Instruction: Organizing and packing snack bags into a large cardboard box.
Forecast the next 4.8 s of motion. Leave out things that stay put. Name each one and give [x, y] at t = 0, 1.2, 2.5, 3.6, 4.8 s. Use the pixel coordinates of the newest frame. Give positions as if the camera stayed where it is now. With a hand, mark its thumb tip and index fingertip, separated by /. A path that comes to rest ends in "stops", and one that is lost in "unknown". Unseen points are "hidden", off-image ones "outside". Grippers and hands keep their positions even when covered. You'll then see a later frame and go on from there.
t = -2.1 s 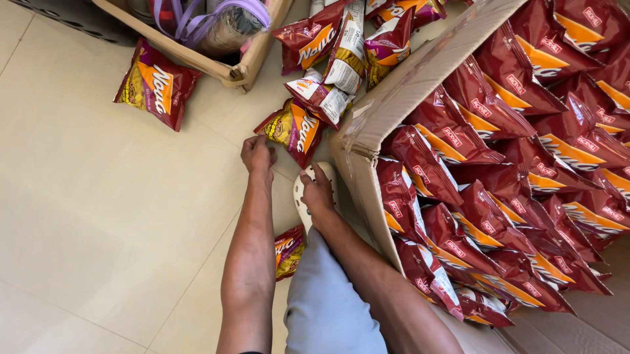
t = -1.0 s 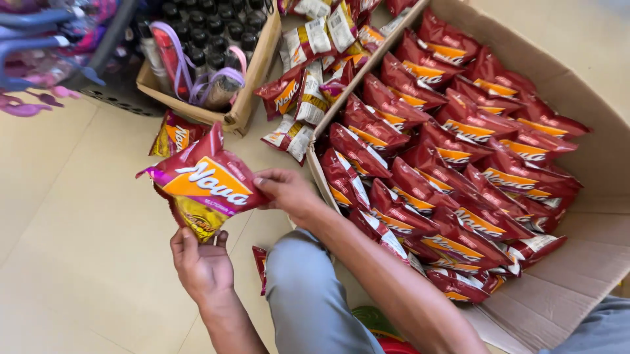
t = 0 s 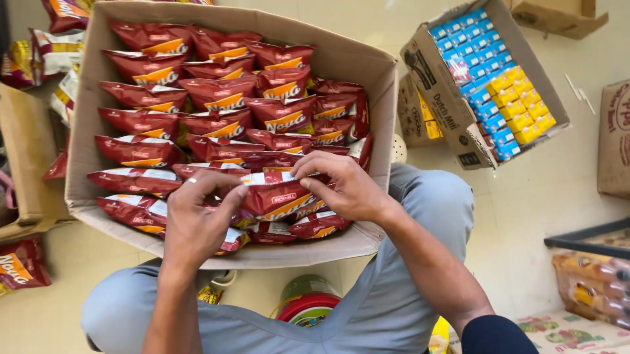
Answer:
red Nova snack bag: [281, 199] [293, 144] [299, 187] [304, 220] [299, 220]
left hand: [240, 189]/[233, 178] [236, 163]/[242, 162] [263, 185]/[260, 183] [288, 210]/[284, 207] [272, 210]/[273, 201]
right hand: [304, 184]/[300, 178] [340, 166]/[319, 163] [371, 147]/[368, 140] [332, 222]/[335, 215] [323, 219]/[325, 209]

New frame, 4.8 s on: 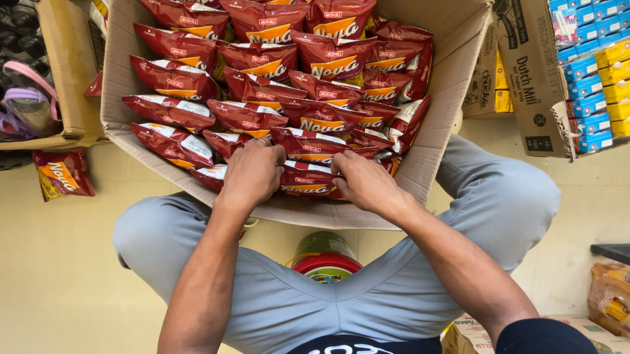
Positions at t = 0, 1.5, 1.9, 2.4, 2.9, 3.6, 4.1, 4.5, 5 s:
red Nova snack bag: [310, 181] [273, 205] stops
red Nova snack bag: [63, 174] [63, 174] [63, 174] [88, 245] [193, 235] [2, 325] [88, 302] [253, 218] [294, 239]
left hand: [279, 169]/[281, 159] [39, 282]/[20, 281] [111, 279]/[113, 279] [124, 244]/[129, 242] [163, 232]/[152, 236] outside outside [209, 241]/[195, 218] [263, 231]/[260, 220]
right hand: [336, 181]/[339, 170] [271, 245]/[270, 227] [206, 271]/[204, 264] [220, 234]/[222, 224] [209, 217]/[216, 202] [40, 294]/[15, 258] [164, 237]/[141, 227] [291, 182]/[289, 174] [331, 233]/[338, 223]

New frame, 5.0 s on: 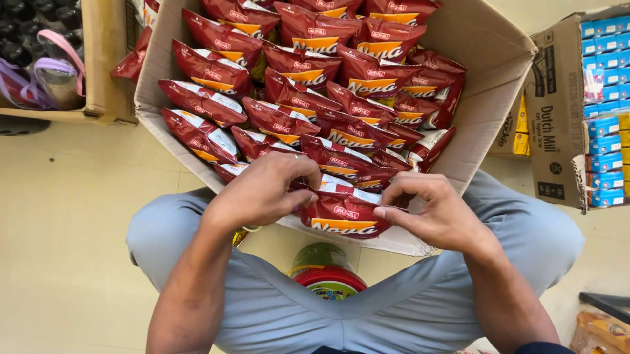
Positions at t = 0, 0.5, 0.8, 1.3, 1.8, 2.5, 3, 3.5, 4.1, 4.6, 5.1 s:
large cardboard box: [333, 108] [333, 108] [333, 108] [333, 108] [333, 108] [333, 108] [333, 108] [333, 108] [333, 108] [313, 80] [303, 82]
red Nova snack bag: [343, 212] [342, 199] [340, 199] [338, 200] [342, 202] [336, 208] [330, 206] [323, 206] [320, 203] [307, 195] [307, 195]
left hand: [315, 199]/[313, 188] [308, 195]/[308, 190] [305, 194]/[307, 193] [306, 189]/[309, 191] [311, 204]/[317, 178] [315, 211]/[312, 194] [310, 203]/[307, 199] [307, 201]/[304, 196] [310, 221]/[303, 189] [187, 131]/[180, 134] [184, 141]/[184, 143]
right hand: [380, 212]/[387, 204] [365, 219]/[373, 212] [361, 219]/[369, 211] [359, 219]/[366, 209] [349, 224]/[355, 203] [338, 228]/[343, 198] [336, 219]/[340, 202] [339, 212]/[337, 200] [328, 225]/[340, 196] [471, 97]/[534, 80] [464, 100]/[478, 84]

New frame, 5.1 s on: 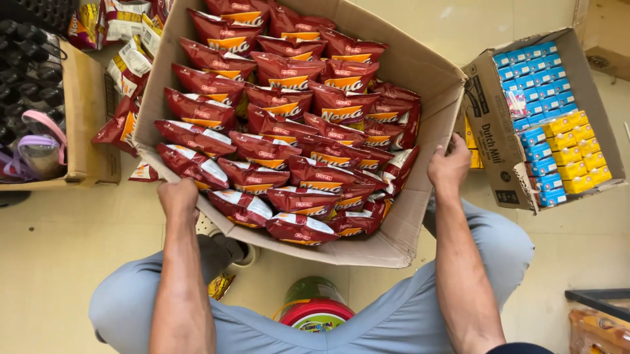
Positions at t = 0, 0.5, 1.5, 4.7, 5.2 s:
large cardboard box: [300, 128] [300, 115] [366, 54] [398, 60] [398, 60]
left hand: [192, 178]/[191, 180] [214, 168]/[187, 162] [276, 114]/[268, 120] [333, 303]/[338, 285] unknown
right hand: [441, 147]/[452, 134] [414, 172]/[456, 163] [506, 144]/[530, 144] unknown

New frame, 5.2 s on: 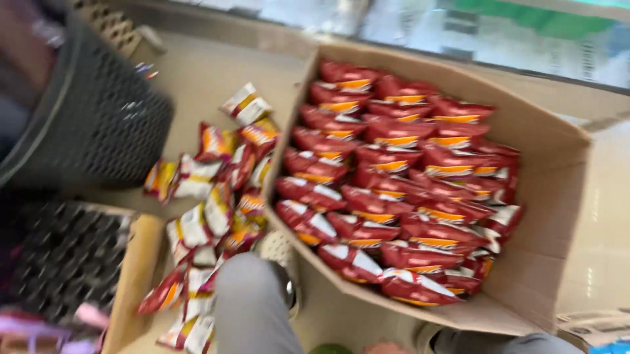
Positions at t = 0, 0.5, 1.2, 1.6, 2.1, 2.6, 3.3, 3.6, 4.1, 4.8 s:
red Nova snack bag: [232, 265] [232, 265] [221, 277] [205, 265] [185, 222] [362, 179] [521, 121] [507, 131] [489, 135] [470, 135]

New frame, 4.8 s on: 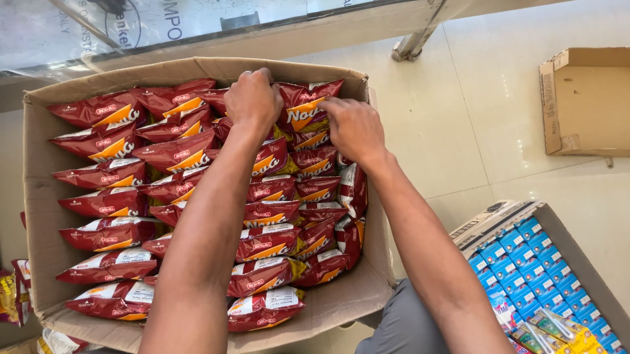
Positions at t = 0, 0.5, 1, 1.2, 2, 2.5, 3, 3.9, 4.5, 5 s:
left hand: [274, 84]/[268, 82] [287, 86]/[288, 81] [273, 83]/[270, 79] [287, 98]/[274, 87] [295, 102]/[286, 87] [287, 103]/[284, 86] [292, 96]/[294, 86] [270, 132]/[271, 106] [13, 314]/outside outside
right hand: [332, 112]/[322, 103] [318, 132]/[311, 121] [325, 150]/[318, 118] [332, 150]/[318, 115] [332, 157]/[316, 124] [340, 155]/[327, 124] [330, 152]/[326, 128] [319, 150]/[324, 125] [176, 333]/[167, 300] [162, 332]/[167, 325]

